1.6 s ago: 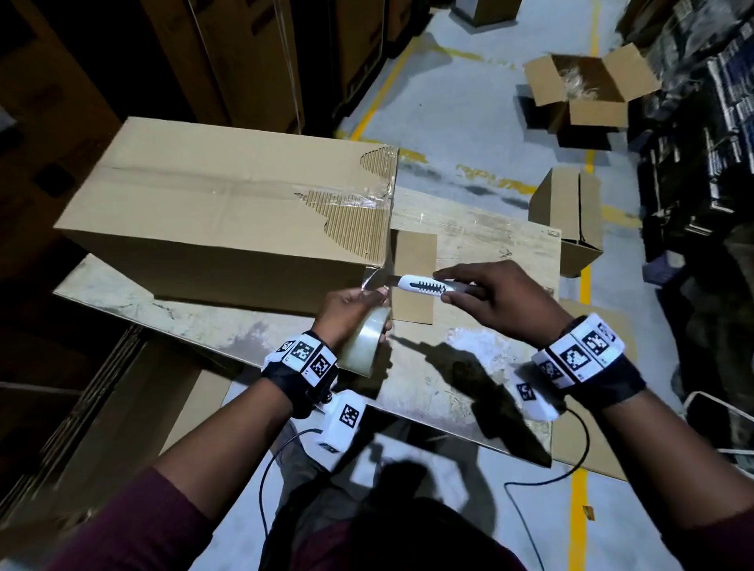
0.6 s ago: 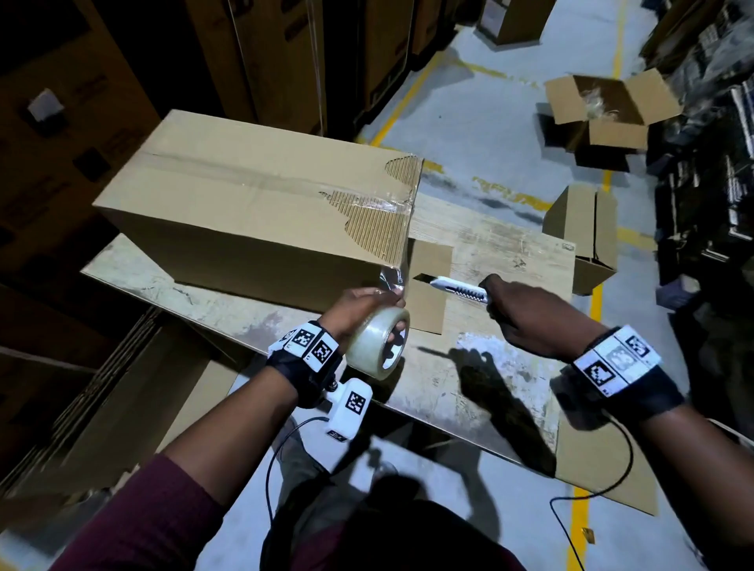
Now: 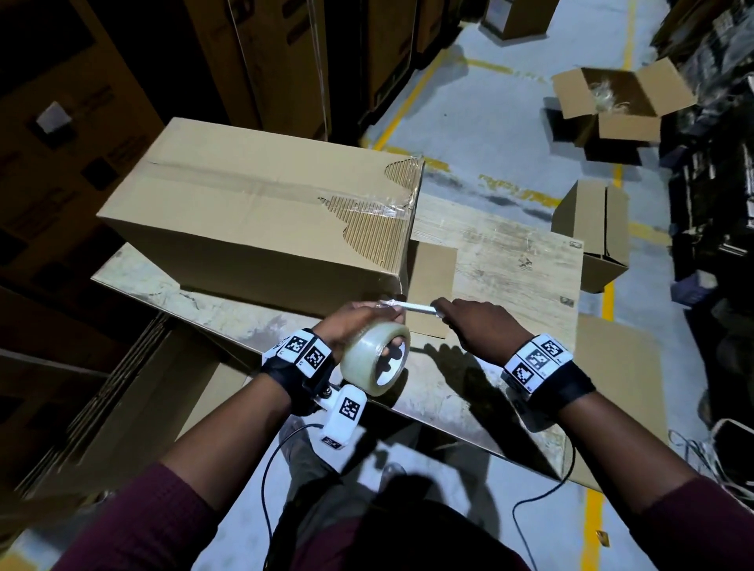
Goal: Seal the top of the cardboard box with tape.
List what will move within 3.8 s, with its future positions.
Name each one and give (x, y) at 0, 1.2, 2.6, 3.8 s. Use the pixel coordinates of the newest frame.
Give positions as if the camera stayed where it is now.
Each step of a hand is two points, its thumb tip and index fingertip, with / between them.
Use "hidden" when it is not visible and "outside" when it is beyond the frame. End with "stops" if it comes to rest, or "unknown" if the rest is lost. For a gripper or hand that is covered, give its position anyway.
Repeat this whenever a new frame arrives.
clear tape roll: (377, 357) (516, 380) (506, 373) hidden
white utility knife: (418, 308) hidden hidden (525, 360)
left hand: (402, 311)/(404, 324) (512, 374)/(508, 354) (492, 349)/(494, 343) (398, 280)/(385, 244)
right hand: (457, 321)/(443, 312) (510, 341)/(509, 342) (500, 328)/(498, 330) (399, 288)/(403, 277)

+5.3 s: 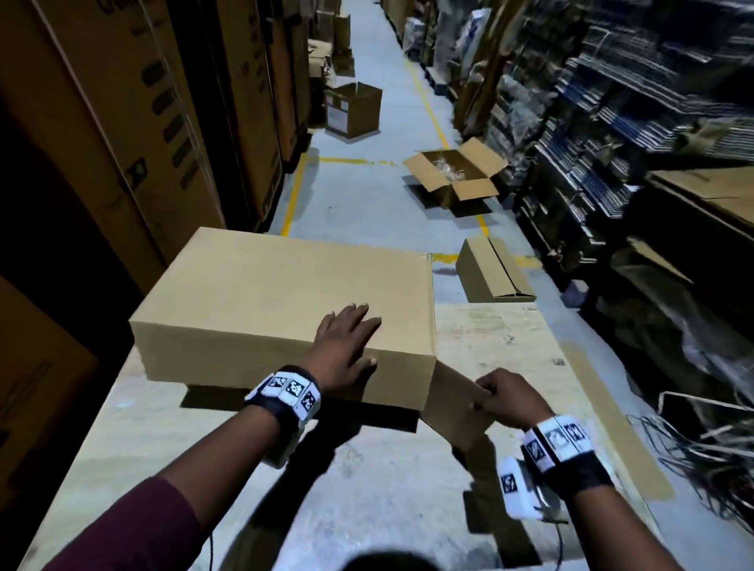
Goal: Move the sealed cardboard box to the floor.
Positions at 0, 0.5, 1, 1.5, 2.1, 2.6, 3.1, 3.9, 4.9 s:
long cardboard box with torn patch: (295, 318) (351, 319) (365, 312) (362, 312) (333, 324) (329, 319) (321, 346) (338, 358) (400, 308)
left hand: (374, 362)/(378, 318) (340, 294)/(374, 258) (442, 213)/(421, 186) (397, 259)/(406, 189) (280, 337)/(262, 320) (305, 432)/(328, 390) (318, 359)/(330, 326) (400, 385)/(377, 361) (344, 419)/(361, 371)
right hand: (476, 407)/(481, 410) (508, 335)/(512, 362) (553, 283)/(553, 297) (512, 324)/(500, 300) (384, 336)/(409, 330) (399, 442)/(381, 384) (402, 365)/(402, 336) (463, 309)/(457, 315) (436, 418)/(445, 357)

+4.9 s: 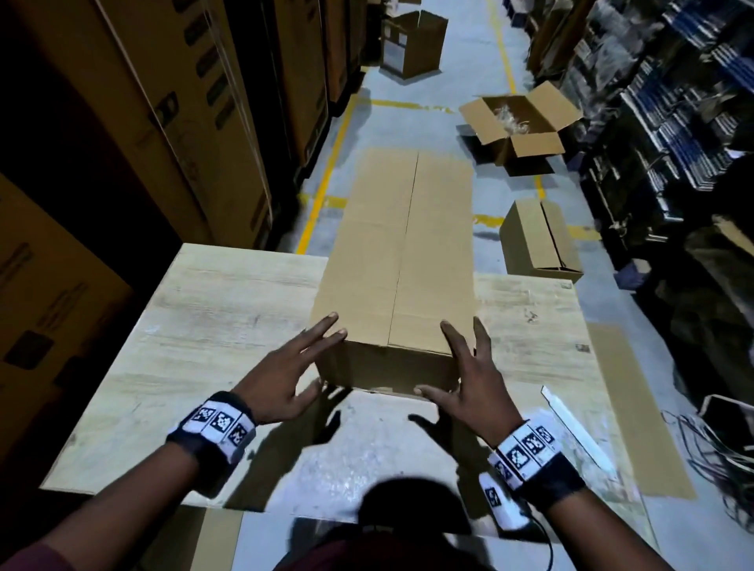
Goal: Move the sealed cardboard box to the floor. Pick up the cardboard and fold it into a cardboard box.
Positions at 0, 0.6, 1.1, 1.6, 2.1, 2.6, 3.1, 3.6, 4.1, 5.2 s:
long cardboard box with torn patch: (398, 271) (410, 266) (469, 247) (666, 254) (691, 250) (652, 229) (574, 193) (554, 205) (542, 220) (548, 203)
left hand: (324, 375)/(345, 331) (350, 339)/(359, 297) (488, 316)/(510, 264) outside outside outside (640, 204)/(646, 182) (585, 219)/(591, 205) (568, 244)/(579, 230) (553, 354)/(541, 339)
right hand: (419, 388)/(441, 328) (420, 352)/(433, 304) (562, 333)/(589, 276) outside outside outside (667, 209)/(677, 184) (609, 224)/(615, 206) (599, 244)/(602, 231) (569, 339)/(572, 324)

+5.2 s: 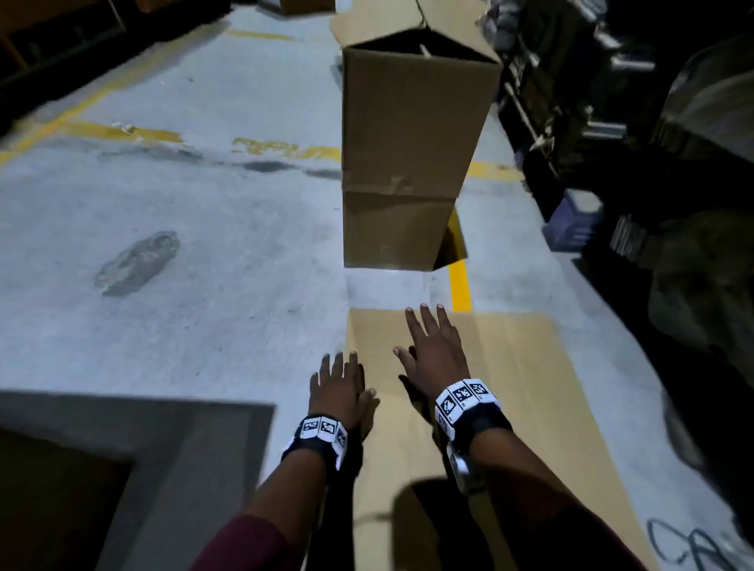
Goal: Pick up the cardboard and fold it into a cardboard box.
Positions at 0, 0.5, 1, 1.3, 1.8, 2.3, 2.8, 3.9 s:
plain foldable cardboard box: (495, 441) (487, 463) (520, 455) outside hidden hidden hidden hidden
left hand: (371, 387)/(350, 350) (390, 409)/(364, 381) (417, 414)/(413, 405) (596, 328)/(595, 300) unknown
right hand: (396, 344)/(409, 306) (400, 374)/(409, 329) (411, 341)/(422, 298) outside unknown

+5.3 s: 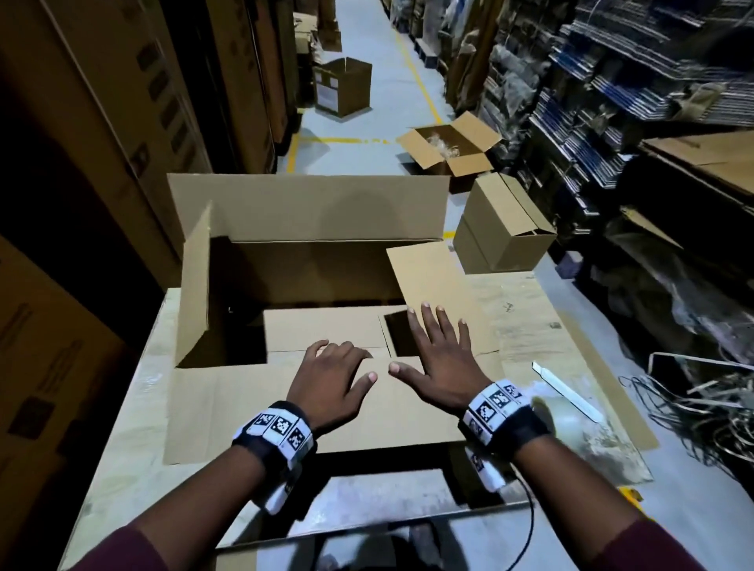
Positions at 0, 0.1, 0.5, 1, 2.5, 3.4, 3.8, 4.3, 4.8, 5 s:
plain foldable cardboard box: (324, 324) (325, 325) (339, 319) (350, 332) (325, 353) (362, 345) (357, 341) (375, 345) (369, 359) (361, 361)
left hand: (372, 373)/(368, 360) (376, 369)/(370, 357) (391, 361)/(383, 356) (395, 373)/(389, 368) (263, 334)/(250, 331) (324, 359)/(323, 327) (381, 357)/(362, 324) (378, 347)/(360, 318) (425, 330)/(418, 309) (420, 303)/(412, 263)
right hand: (393, 364)/(410, 312) (405, 378)/(415, 323) (431, 363)/(407, 326) (424, 354)/(412, 319) (379, 344)/(397, 321) (390, 364)/(393, 318) (420, 302)/(428, 242) (450, 254)/(449, 216) (460, 353)/(449, 312) (461, 349)/(454, 310)

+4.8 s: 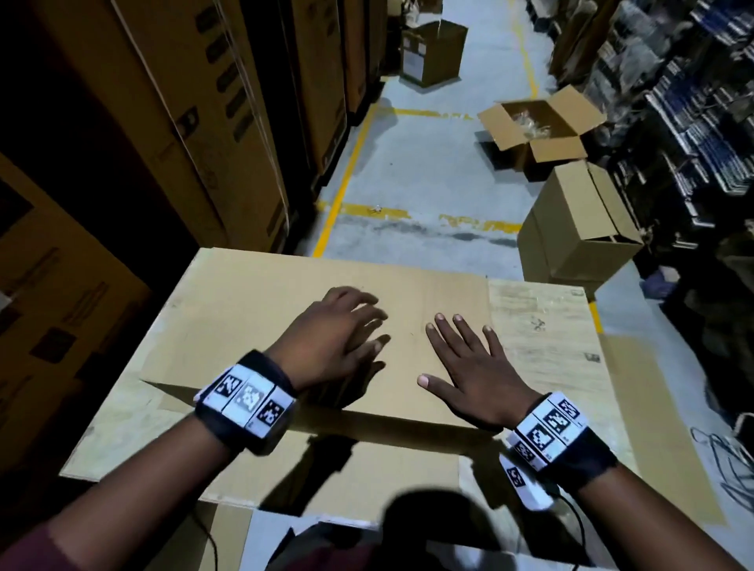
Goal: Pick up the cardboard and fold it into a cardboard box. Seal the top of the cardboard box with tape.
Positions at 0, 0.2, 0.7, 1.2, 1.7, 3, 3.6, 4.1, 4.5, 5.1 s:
clear tape roll: hidden hidden hidden hidden (558, 481) (632, 439) (229, 293) (201, 290) (187, 288) (189, 291)
plain foldable cardboard box: (330, 359) (325, 358) (329, 351) (308, 349) (312, 353) stops
left hand: (377, 344)/(382, 318) (397, 309)/(402, 262) (394, 333)/(377, 257) (408, 343)/(403, 316) (566, 455)/(566, 449) (506, 353)/(507, 367) (169, 288)/(171, 306) (169, 311)/(171, 323) (171, 315)/(176, 326) (167, 319)/(172, 293)
right hand: (424, 376)/(429, 325) (424, 372)/(435, 324) (418, 353)/(469, 314) (441, 352)/(473, 315) (532, 469)/(578, 473) (640, 467)/(645, 422) (241, 309)/(253, 278) (219, 304)/(223, 272) (212, 304)/(204, 271) (202, 308)/(217, 276)

